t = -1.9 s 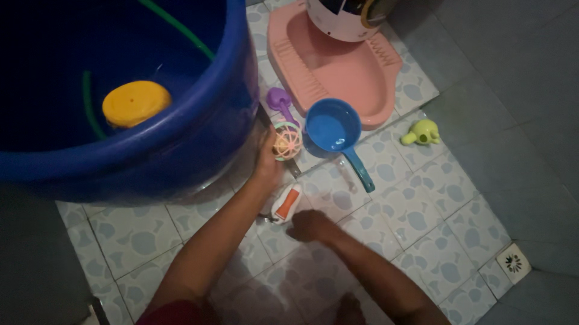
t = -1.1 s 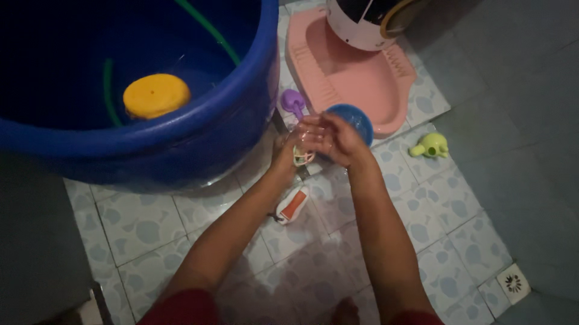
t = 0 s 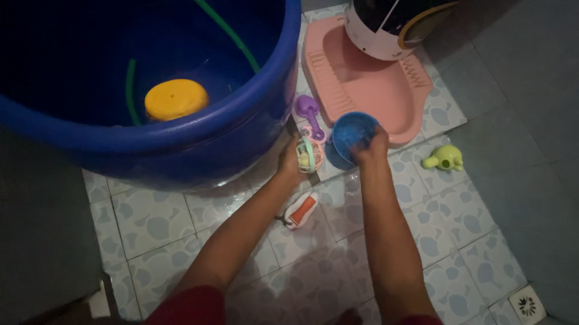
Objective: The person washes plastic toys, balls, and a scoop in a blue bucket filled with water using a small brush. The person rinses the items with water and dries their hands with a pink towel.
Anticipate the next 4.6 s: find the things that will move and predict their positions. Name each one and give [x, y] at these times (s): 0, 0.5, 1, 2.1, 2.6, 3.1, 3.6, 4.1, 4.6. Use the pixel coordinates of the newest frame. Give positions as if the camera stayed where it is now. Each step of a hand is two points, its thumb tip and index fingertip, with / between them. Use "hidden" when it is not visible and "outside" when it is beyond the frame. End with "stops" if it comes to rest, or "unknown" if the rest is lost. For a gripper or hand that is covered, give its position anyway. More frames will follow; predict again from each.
pastel cage rattle ball: [309, 155] [319, 146] [320, 154] [356, 135] [353, 138] [225, 43] outside outside outside
left hand: [296, 134]/[310, 140] [313, 133]/[319, 133] [308, 128]/[314, 131] [288, 117]/[320, 110] [335, 125]/[349, 111] [227, 82]/[202, 2] outside outside outside
right hand: [373, 126]/[362, 124] [331, 126]/[326, 121] [326, 145]/[322, 135] [362, 142]/[376, 126] [368, 146]/[372, 117] [262, 100]/[280, 58] [182, 119]/[203, 98] [170, 116]/[196, 100] [175, 123]/[184, 98]

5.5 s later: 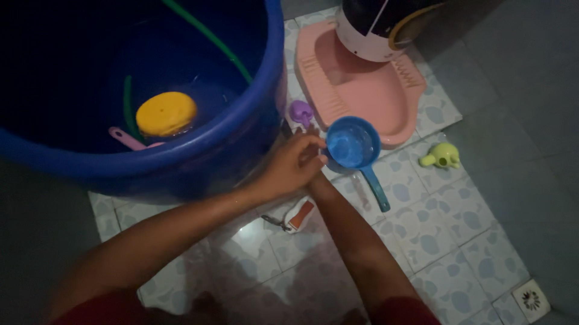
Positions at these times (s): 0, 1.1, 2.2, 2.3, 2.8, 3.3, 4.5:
purple toy shovel: [301, 114] [314, 22] outside outside outside outside outside
pink teether rattle: hidden [274, 94] outside outside outside outside outside
left hand: [323, 160]/[323, 146] [259, 118]/[253, 80] outside outside outside outside outside
right hand: [304, 146]/[293, 140] [268, 105]/[276, 62] outside outside outside outside outside

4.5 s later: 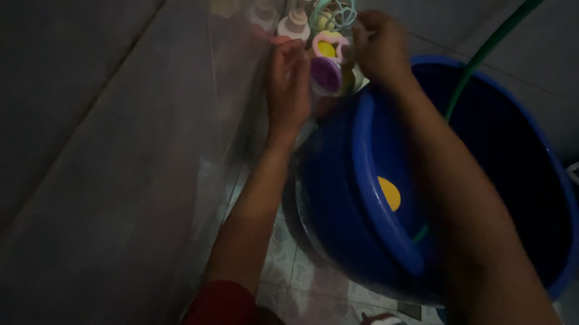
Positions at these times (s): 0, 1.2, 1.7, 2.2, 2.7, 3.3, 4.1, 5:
lime green bunny watering toy: hidden outside outside outside [484, 320] [412, 276] [418, 278] [433, 281]
left hand: [305, 55]/[301, 43] outside outside outside [483, 317]/[466, 292] [410, 270]/[402, 254] [416, 277]/[412, 257] [410, 251]/[423, 270]
right hand: [353, 28]/[357, 21] outside outside outside outside/[476, 302] [466, 265]/[447, 257] [458, 265]/[447, 260] [437, 308]/[449, 271]

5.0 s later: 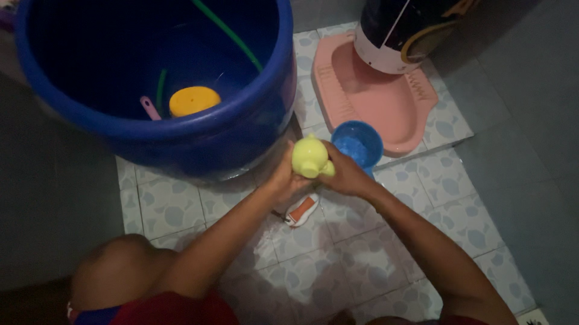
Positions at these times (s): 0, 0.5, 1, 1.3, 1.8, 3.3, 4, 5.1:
lime green bunny watering toy: [310, 157] [320, 145] [323, 146] [336, 147] [288, 124] outside hidden hidden
left hand: [288, 143]/[315, 152] [277, 139]/[298, 142] [271, 139]/[303, 142] [282, 140]/[308, 138] [299, 154]/[292, 135] outside outside [312, 199]/[305, 205]
right hand: [312, 178]/[314, 142] [327, 157]/[324, 157] [331, 161]/[330, 162] [341, 162]/[337, 158] [312, 145]/[309, 149] [157, 92]/[176, 85] [161, 75]/[171, 65] [352, 159]/[347, 165]

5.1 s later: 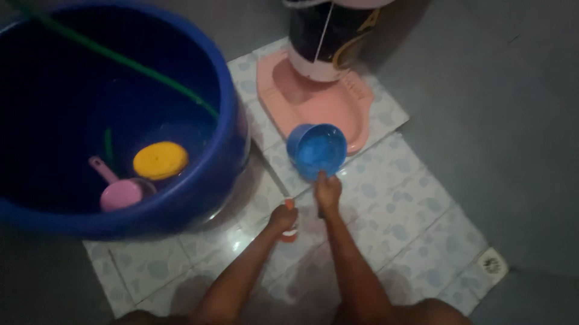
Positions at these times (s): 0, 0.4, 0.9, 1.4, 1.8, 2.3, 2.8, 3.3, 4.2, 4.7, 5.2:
white and orange scrub brush: [289, 221] [296, 194] [305, 172] [298, 153] [313, 139] [381, 83] [464, 15] outside outside outside outside
blue water dipper: [318, 151] [326, 128] [330, 71] [348, 25] [343, 22] outside outside outside outside outside outside
left hand: [295, 211]/[290, 218] [306, 185]/[308, 189] [373, 145]/[362, 166] [380, 86]/[375, 135] [392, 35]/[391, 113] outside/[540, 4] outside unknown
right hand: [321, 172]/[318, 178] [337, 139]/[326, 150] outside/[404, 19] outside outside outside unknown

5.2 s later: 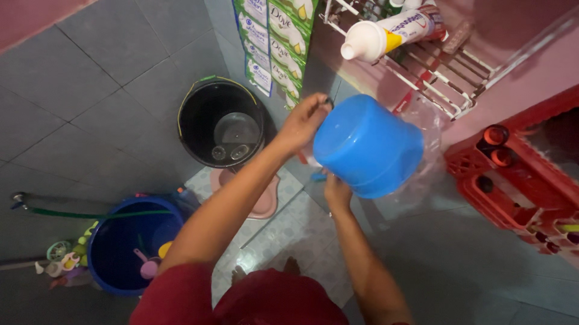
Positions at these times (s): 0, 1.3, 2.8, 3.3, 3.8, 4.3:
white and orange scrub brush: [308, 155] [314, 64] hidden hidden hidden hidden
blue water dipper: [367, 147] [325, 147] [273, 196] [168, 246] [162, 237] [143, 247]
left hand: [328, 107]/[330, 112] [322, 48]/[323, 48] [211, 223]/[215, 220] [127, 324]/[139, 316] outside/[127, 321] outside/[137, 324]
right hand: [330, 168]/[326, 167] [319, 167]/[318, 167] [278, 222]/[282, 219] [186, 260]/[183, 252] [168, 254]/[173, 247] [144, 257]/[148, 256]

